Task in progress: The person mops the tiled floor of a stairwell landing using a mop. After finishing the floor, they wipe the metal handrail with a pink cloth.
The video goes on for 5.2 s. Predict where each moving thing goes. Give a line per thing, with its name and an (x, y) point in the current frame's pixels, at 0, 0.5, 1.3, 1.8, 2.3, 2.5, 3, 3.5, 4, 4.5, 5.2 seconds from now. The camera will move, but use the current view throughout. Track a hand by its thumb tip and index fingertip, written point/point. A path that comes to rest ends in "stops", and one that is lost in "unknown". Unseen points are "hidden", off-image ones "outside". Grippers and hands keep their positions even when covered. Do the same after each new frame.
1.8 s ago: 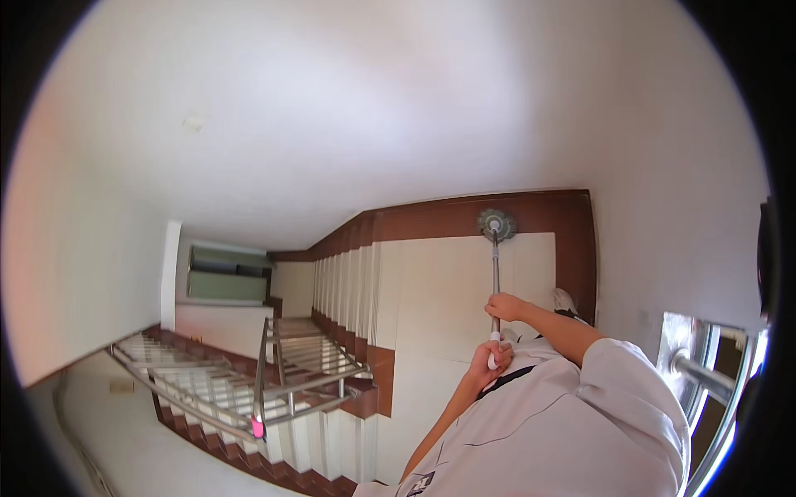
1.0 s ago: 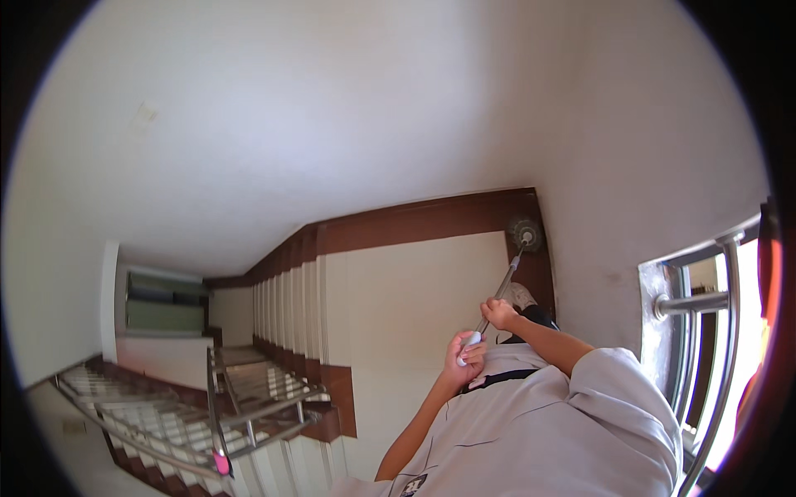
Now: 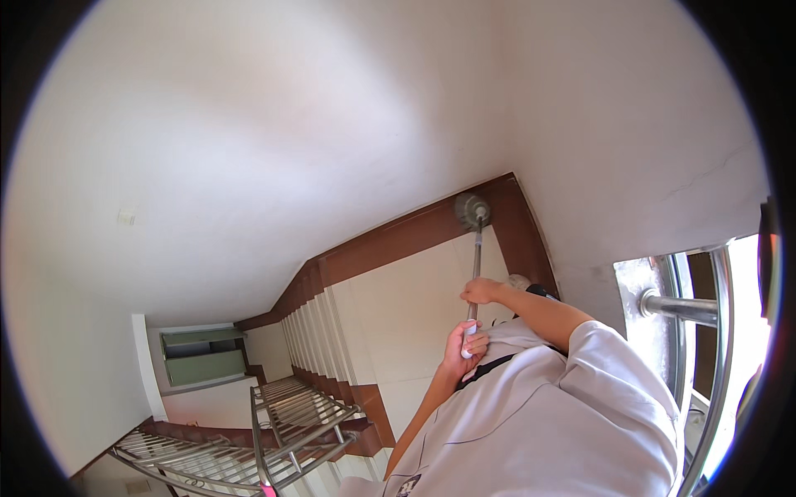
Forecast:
gray spin mop with metal handle: (478, 252) (483, 247) (468, 281) (487, 314) (430, 344) (444, 338) (535, 330) (471, 377) (442, 393) (508, 356) (465, 344)
left hand: (472, 322)/(477, 327) (478, 338)/(486, 333) (461, 361)/(458, 370) (449, 381)/(451, 385) (431, 421)/(435, 420) (457, 416)/(463, 417) (503, 433)/(509, 434) (440, 465)/(445, 464) (436, 464)/(434, 464) (463, 436)/(466, 435) (492, 424)/(490, 427)
right hand: (463, 297)/(472, 303) (473, 305)/(484, 310) (463, 321)/(468, 322) (478, 337)/(479, 336) (439, 372)/(446, 371) (450, 369)/(460, 373) (510, 371)/(511, 379) (457, 404)/(462, 406) (444, 406)/(449, 408) (479, 376)/(483, 382) (467, 370)/(475, 376)

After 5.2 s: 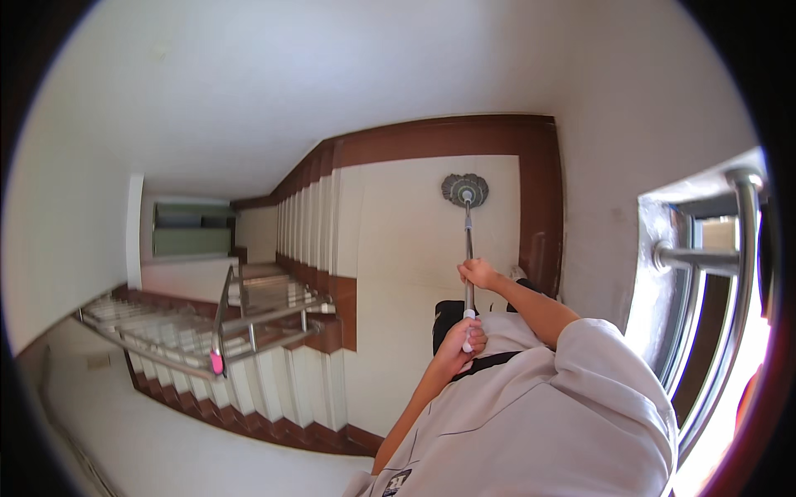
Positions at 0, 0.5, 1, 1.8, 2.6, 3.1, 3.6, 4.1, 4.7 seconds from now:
gray spin mop with metal handle: (469, 231) (549, 232) (433, 279) (494, 344) (490, 328) (538, 360) (447, 390) (416, 392) (514, 306)
left hand: (478, 323)/(475, 326) (496, 313)/(496, 313) (385, 365)/(389, 364) (417, 394)/(419, 397) (456, 425)/(462, 421) (471, 435)/(476, 440) (399, 458)/(402, 458) (405, 455)/(405, 454) (486, 406)/(479, 409)
right hand: (460, 267)/(466, 278) (512, 254)/(508, 265) (413, 302)/(418, 311) (462, 340)/(463, 346) (464, 352)/(465, 359) (500, 371)/(493, 377) (428, 397)/(432, 402) (413, 396)/(420, 398) (496, 335)/(494, 342)

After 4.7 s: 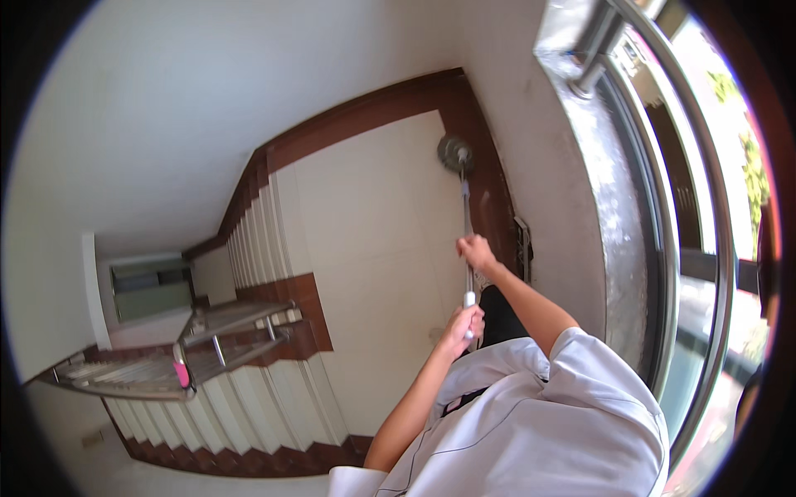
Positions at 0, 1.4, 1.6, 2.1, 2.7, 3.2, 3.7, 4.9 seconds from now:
gray spin mop with metal handle: (465, 195) (416, 349) (420, 334) (474, 198) (471, 260) (444, 350) (377, 322) (307, 322)
left hand: (480, 310)/(473, 316) (413, 448)/(407, 448) (421, 434)/(417, 434) (488, 303)/(480, 297) (454, 382)/(447, 373) (435, 430)/(438, 427) (423, 407)/(426, 403) (304, 393)/(303, 393)
right hand: (461, 242)/(462, 253) (419, 426)/(418, 420) (427, 414)/(427, 408) (491, 282)/(488, 279) (457, 358)/(455, 354) (443, 406)/(443, 400) (419, 386)/(417, 383) (322, 369)/(318, 361)

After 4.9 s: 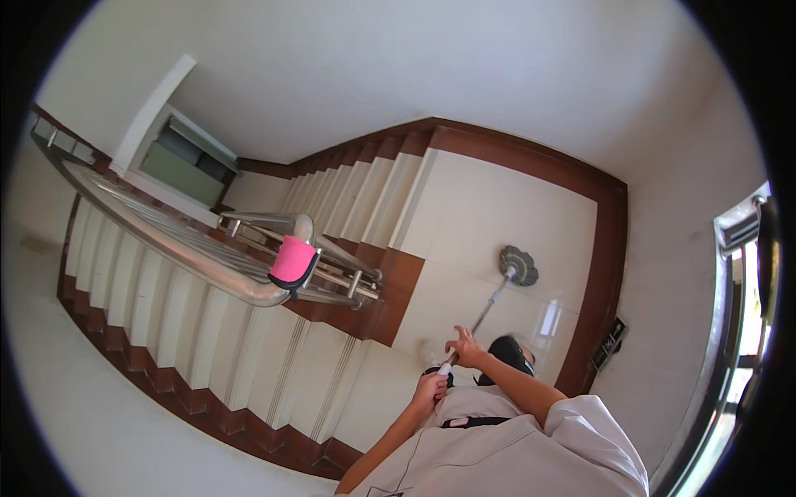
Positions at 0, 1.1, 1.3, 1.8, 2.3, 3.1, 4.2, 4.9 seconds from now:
gray spin mop with metal handle: (493, 299) (441, 330) (500, 347) (580, 398) (504, 359) (445, 333) (541, 382) (400, 324)
left hand: (446, 376)/(443, 377) (443, 439)/(440, 425) (458, 453)/(457, 436) (509, 455)/(511, 444) (441, 375)/(443, 378) (471, 398)/(458, 379) (512, 447)/(503, 448) (437, 386)/(434, 384)
right hand: (450, 359)/(449, 348) (435, 404)/(430, 397) (464, 412)/(454, 408) (514, 424)/(526, 420) (465, 408)/(477, 408) (465, 422)/(469, 413) (485, 475)/(505, 461) (426, 416)/(437, 400)

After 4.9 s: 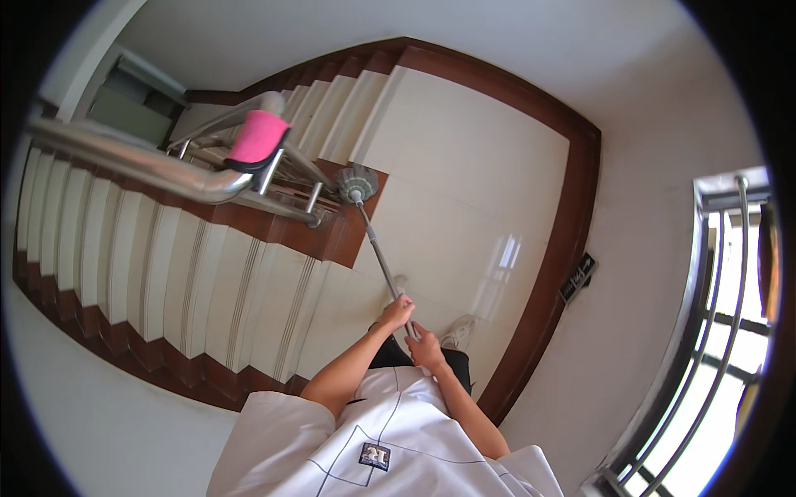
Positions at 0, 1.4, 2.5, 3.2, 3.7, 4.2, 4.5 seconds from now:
gray spin mop with metal handle: (372, 235) (478, 269) (524, 311) (530, 298) (380, 231) (462, 293) (513, 310)
left hand: (414, 306)/(410, 305) (482, 354)/(477, 355) (489, 398)/(484, 392) (505, 359)/(497, 357) (443, 323)/(435, 324) (479, 388)/(468, 378) (499, 389)/(489, 383)
right hand: (408, 340)/(418, 322) (466, 366)/(467, 366) (477, 402)/(472, 406) (489, 359)/(484, 367) (443, 342)/(446, 337) (467, 408)/(464, 407) (488, 415)/(485, 414)

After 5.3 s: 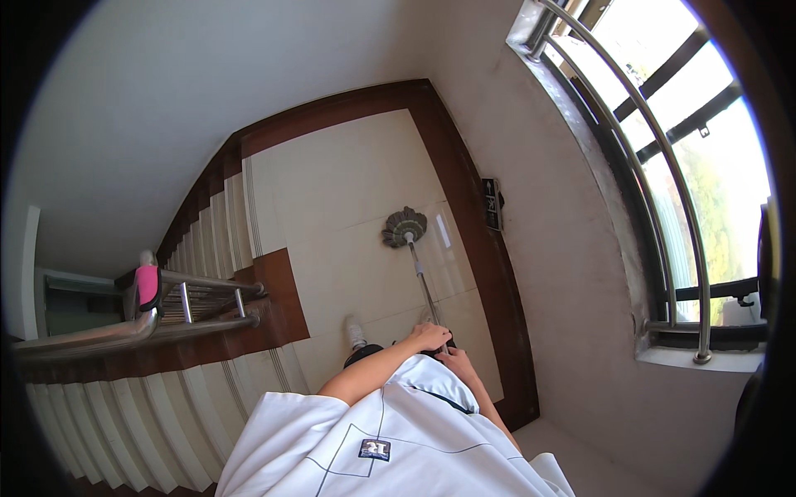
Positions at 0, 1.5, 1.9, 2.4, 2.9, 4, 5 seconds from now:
gray spin mop with metal handle: (418, 268) (433, 270) (422, 269) (307, 306) (389, 278) (371, 265) (402, 274)
left hand: (447, 336)/(444, 338) (471, 335)/(465, 336) (458, 309)/(457, 314) (388, 314)/(387, 323) (437, 345)/(427, 351) (426, 305)/(427, 311) (427, 334)/(425, 340)
right hand: (437, 356)/(437, 359) (475, 356)/(472, 358) (455, 333)/(462, 338) (405, 329)/(407, 331) (436, 370)/(434, 371) (429, 329)/(434, 332) (414, 360)/(418, 365)

